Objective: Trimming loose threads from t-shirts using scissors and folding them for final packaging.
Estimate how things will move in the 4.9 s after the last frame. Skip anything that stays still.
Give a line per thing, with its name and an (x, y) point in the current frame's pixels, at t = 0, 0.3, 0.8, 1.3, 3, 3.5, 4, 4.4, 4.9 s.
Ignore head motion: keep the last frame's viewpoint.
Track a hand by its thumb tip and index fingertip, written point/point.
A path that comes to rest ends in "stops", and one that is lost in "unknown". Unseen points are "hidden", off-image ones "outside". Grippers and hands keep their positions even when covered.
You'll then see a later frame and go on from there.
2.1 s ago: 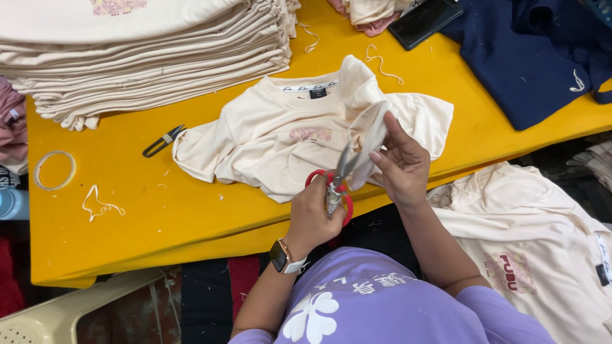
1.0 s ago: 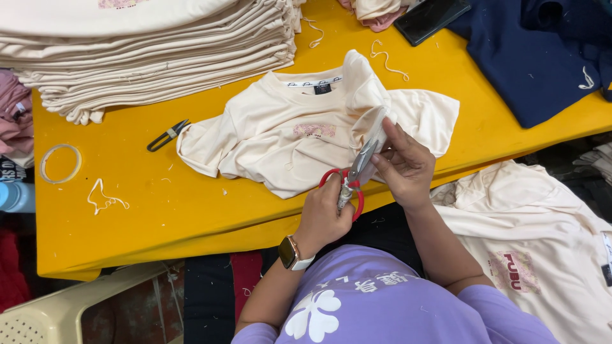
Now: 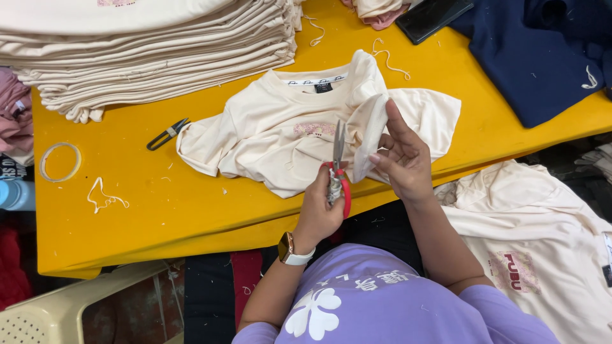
cream t-shirt with pink print: (316, 129) (316, 128) (315, 128) (315, 128) (336, 118) (312, 178) (354, 102) (353, 102) (359, 100)
red-handled scissors: (337, 172) (334, 175) (344, 176) (348, 174) (137, 190) stops
left hand: (340, 199)/(342, 173) (338, 198)/(335, 180) (342, 200)/(339, 184) (344, 198)/(343, 184) (173, 130)/(148, 138) (33, 103)/outside (296, 179)/(294, 167) (270, 178)/(278, 162) (304, 160)/(296, 137)
right hand: (369, 155)/(389, 105) (373, 143)/(377, 116) (370, 150)/(384, 117) (370, 151)/(386, 116) (527, 101)/(529, 104) outside (332, 180)/(332, 169) (399, 100)/(401, 109) (320, 131)/(309, 121)

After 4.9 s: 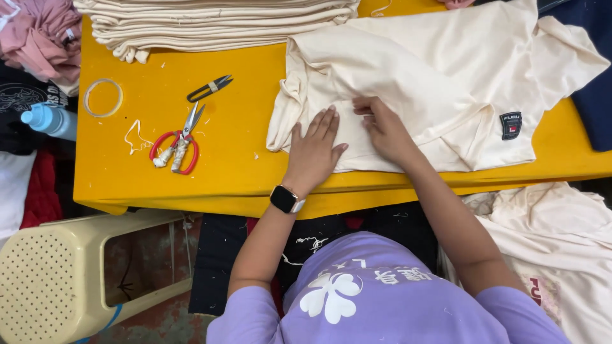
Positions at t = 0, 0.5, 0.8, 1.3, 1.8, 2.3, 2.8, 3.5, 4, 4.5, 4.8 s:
cream t-shirt with pink print: (421, 91) (421, 90) (420, 90) (419, 88) (418, 90) (421, 90) (420, 92) (421, 93) (416, 93) (407, 103) (397, 106)
black thread snips: (209, 88) (209, 88) (209, 88) (209, 88) (209, 88) (212, 86) (333, 112) (344, 119) (215, 112) stops
left hand: (346, 144)/(343, 118) (340, 151)/(344, 125) (337, 154)/(340, 132) (337, 155)/(340, 132) (336, 156)/(340, 133) (222, 97)/(202, 84) (334, 118)/(332, 111) (339, 125)/(338, 120) (287, 119)/(277, 106) (216, 140)/(210, 131) (225, 149)/(215, 146)
right hand: (369, 117)/(361, 104) (353, 123)/(355, 117) (357, 118)/(356, 113) (349, 118)/(353, 117) (349, 117)/(355, 116) (350, 118)/(354, 114) (352, 117)/(357, 117) (353, 113)/(356, 115) (375, 143)/(380, 139) (512, 154)/(540, 137) (510, 170)/(522, 158)

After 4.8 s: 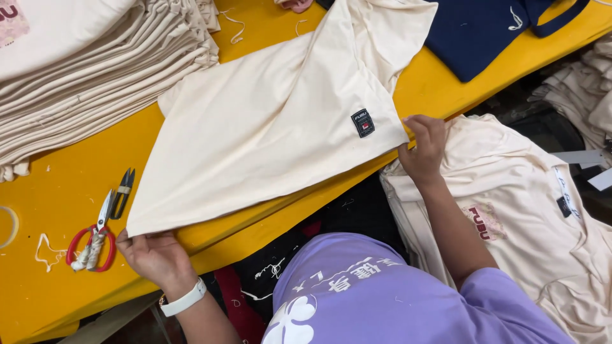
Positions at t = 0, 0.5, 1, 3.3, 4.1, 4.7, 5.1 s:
cream t-shirt with pink print: (282, 119) (294, 131) (299, 110) (303, 122) (289, 135) (264, 116) (273, 125)
red-handled scissors: (97, 236) (97, 236) (97, 236) (97, 236) (97, 236) (92, 250) (101, 242)
left hand: (142, 227)/(128, 230) (113, 207)/(110, 196) (90, 199)/(100, 175) (152, 209)/(124, 207) (139, 196)/(116, 186) (95, 246)/(84, 251) (121, 252)/(88, 242)
right hand: (406, 131)/(407, 119) (442, 116)/(421, 118) (470, 102)/(465, 96) (515, 80)/(509, 90) (499, 75)/(467, 115) (352, 135)/(352, 84) (308, 159)/(308, 113)

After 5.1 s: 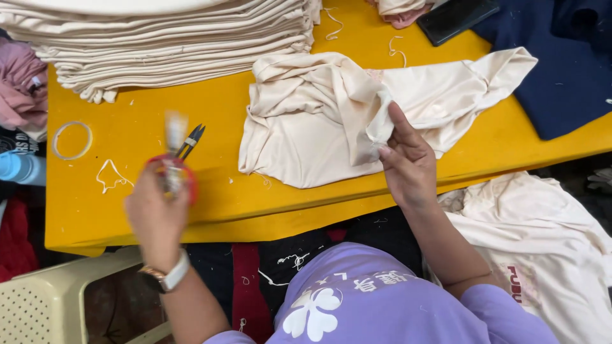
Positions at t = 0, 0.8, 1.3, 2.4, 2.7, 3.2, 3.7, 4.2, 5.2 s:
red-handled scissors: (173, 167) (337, 172) (334, 176) (338, 136) (339, 135) (335, 147) (346, 151) (346, 151) (356, 156)
left hand: (184, 183)/(162, 164) (336, 185)/(334, 165) (331, 194)/(330, 183) (362, 155)/(352, 137) (362, 155)/(354, 137) (366, 165)/(350, 149) (375, 166)/(357, 154) (375, 168)/(359, 156) (381, 175)/(365, 159)
right hand: (381, 151)/(396, 109) (377, 154)/(394, 115) (373, 154)/(394, 117) (364, 165)/(378, 131) (365, 166)/(380, 133) (373, 161)/(385, 126) (381, 156)/(386, 133) (382, 158)/(389, 132) (381, 158)/(390, 143)

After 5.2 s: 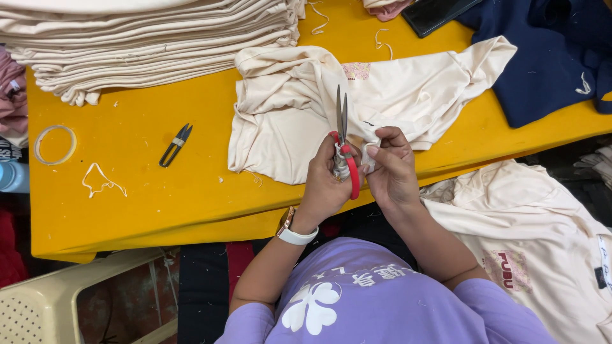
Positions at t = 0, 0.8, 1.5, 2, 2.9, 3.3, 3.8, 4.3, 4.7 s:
cream t-shirt with pink print: (356, 105) (352, 106) (350, 107) (342, 108) stops
red-handled scissors: (343, 149) (314, 146) (288, 183) (293, 199) (313, 185) (316, 188) (319, 184) (323, 182) (324, 181)
left hand: (369, 167)/(353, 153) (352, 159)/(331, 148) (310, 196)/(296, 188) (310, 215)/(299, 202) (312, 204)/(308, 188) (314, 206)/(312, 192) (319, 207)/(318, 191) (323, 203)/(320, 189) (324, 202)/(319, 188)
right hand: (369, 151)/(377, 135) (370, 156)/(377, 119) (336, 145)/(331, 109) (322, 149)/(327, 114) (328, 162)/(336, 122) (338, 153)/(342, 127) (343, 154)/(346, 129) stops

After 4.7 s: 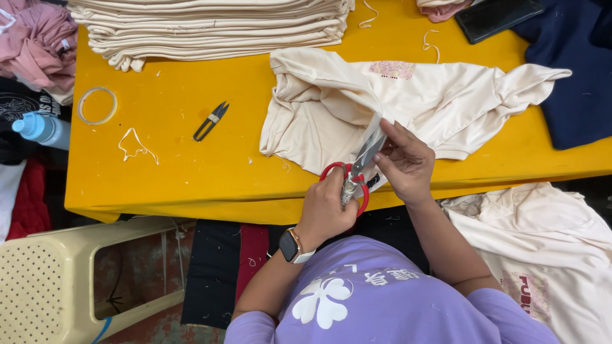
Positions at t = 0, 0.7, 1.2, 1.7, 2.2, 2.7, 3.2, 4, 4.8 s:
right hand: (375, 155)/(387, 124) (371, 154)/(387, 120) (370, 154)/(383, 118) (369, 154)/(383, 117) (371, 150)/(383, 118) (370, 149)/(381, 121) (374, 148)/(384, 120) (372, 147)/(381, 120) (367, 152)/(379, 113)

